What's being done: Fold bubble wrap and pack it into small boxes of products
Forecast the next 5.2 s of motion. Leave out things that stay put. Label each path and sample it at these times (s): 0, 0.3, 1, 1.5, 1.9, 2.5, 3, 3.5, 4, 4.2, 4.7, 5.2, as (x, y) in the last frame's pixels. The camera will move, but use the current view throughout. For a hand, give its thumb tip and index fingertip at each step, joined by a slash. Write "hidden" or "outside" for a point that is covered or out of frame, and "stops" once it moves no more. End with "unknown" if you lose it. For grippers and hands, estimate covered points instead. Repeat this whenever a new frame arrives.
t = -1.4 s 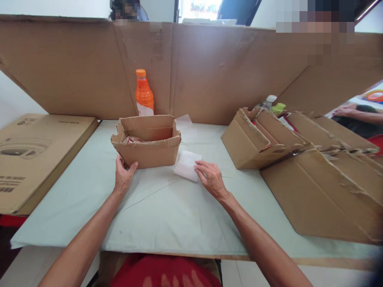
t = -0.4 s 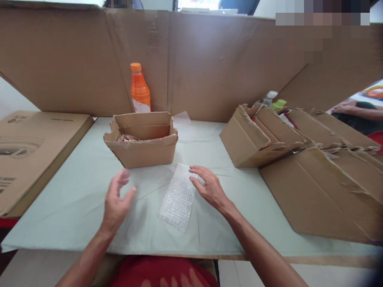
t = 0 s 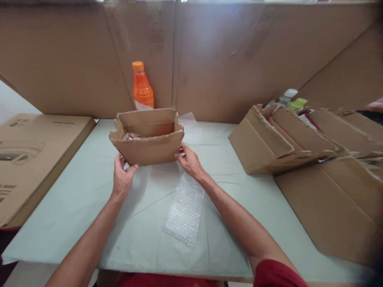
small open cardboard box with red snack packets: (148, 140) (148, 139) (148, 139) (148, 139) (148, 139) (148, 139) (148, 139) (148, 139) (148, 139) (148, 139) (151, 137) (149, 180)
bubble wrap strip: (186, 207) (186, 207) (188, 206) (187, 201) (187, 205) (186, 202) (185, 198) (183, 206) (177, 215) (181, 221) (198, 213) (209, 160)
left hand: (138, 163)/(124, 149) (146, 190)/(144, 173) (174, 238)/(185, 228) (165, 243)/(176, 208) (166, 228)/(179, 205) (174, 229)/(175, 202) (178, 211)/(177, 193) (175, 215)/(178, 203) (172, 224)/(162, 201) (173, 227)/(167, 202) (137, 141)/(144, 136) (131, 207)/(144, 206)
right hand: (176, 154)/(174, 145) (194, 170)/(192, 163) (199, 191)/(192, 184) (199, 222)/(191, 221) (206, 238)/(193, 231) (204, 215)/(199, 216) (199, 223)/(189, 219) (197, 229)/(189, 223) (189, 229)/(183, 222) (188, 230)/(188, 206) (205, 210)/(206, 213) (210, 170)/(211, 166)

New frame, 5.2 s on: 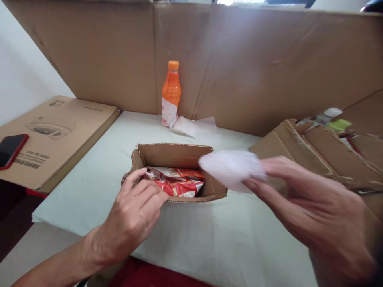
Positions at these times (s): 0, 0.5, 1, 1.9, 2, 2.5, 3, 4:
small open cardboard box with red snack packets: (177, 175) (165, 179) (173, 177) outside outside (381, 268) stops
bubble wrap strip: (232, 169) (167, 170) outside outside outside outside (369, 248) (324, 262)
left hand: (156, 198)/(168, 199) (156, 207)/(171, 207) (133, 203)/(125, 182) (284, 231)/(273, 199) (288, 245)/(275, 207) outside outside (373, 283)/(328, 247)
right hand: (248, 178)/(246, 175) (177, 171)/(178, 177) (216, 211)/(219, 190) outside outside outside outside/(373, 251) outside

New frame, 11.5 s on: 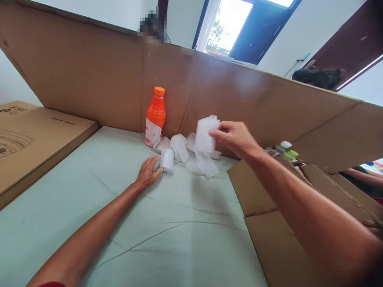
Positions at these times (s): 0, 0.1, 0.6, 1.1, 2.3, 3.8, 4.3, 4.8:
small open cardboard box with red snack packets: (284, 249) (284, 249) (284, 249) (284, 249) (284, 249) (146, 216) (148, 189) (146, 189)
bubble wrap strip: (168, 160) (167, 160) (167, 160) (167, 160) (167, 160) (167, 160) (167, 160) (184, 170)
small folded bubble wrap piece: (206, 134) (185, 130) (164, 143) (166, 139) stops
left hand: (160, 168)/(160, 156) (160, 168)/(160, 157) (157, 167)/(160, 161) (156, 167)/(160, 161) (152, 169)/(153, 155) (108, 258)/(107, 230) (126, 207)/(120, 201) unknown
right hand: (209, 132)/(213, 138) (190, 130)/(192, 135) (159, 148)/(159, 143) unknown

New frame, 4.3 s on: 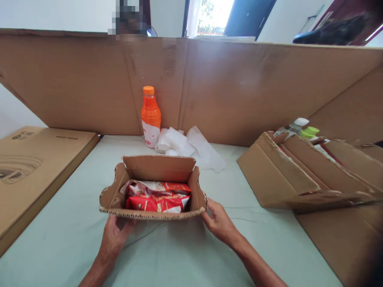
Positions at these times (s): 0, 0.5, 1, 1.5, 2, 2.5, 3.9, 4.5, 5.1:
small open cardboard box with red snack packets: (154, 191) (152, 191) (151, 191) (155, 173) stops
bubble wrap strip: (172, 153) (189, 164) (212, 178) (212, 178) (212, 182) outside outside (194, 281) (193, 279)

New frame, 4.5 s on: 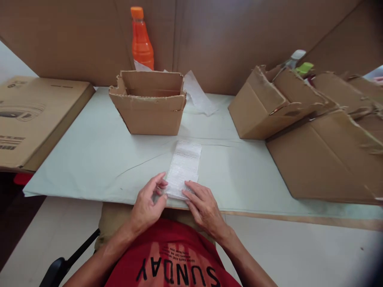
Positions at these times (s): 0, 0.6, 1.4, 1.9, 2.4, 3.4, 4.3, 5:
small open cardboard box with red snack packets: (150, 105) (150, 105) (150, 105) (150, 105) (157, 104) (133, 109) (173, 138) (134, 133)
bubble wrap strip: (183, 169) (183, 168) (181, 166) (183, 182) (216, 140) (148, 115) stops
left hand: (166, 193)/(166, 173) (174, 181)/(180, 171) (169, 176)/(164, 161) (179, 181)/(172, 160) (137, 106)/(147, 107) (104, 142)/(91, 115) (142, 175)/(135, 156) (122, 171)/(94, 147)
right hand: (190, 200)/(180, 191) (199, 196)/(194, 184) (189, 180)/(184, 172) (188, 184)/(186, 178) (224, 147)/(226, 149) (174, 101)/(171, 101) (194, 147)/(195, 145) (158, 138)/(160, 132)

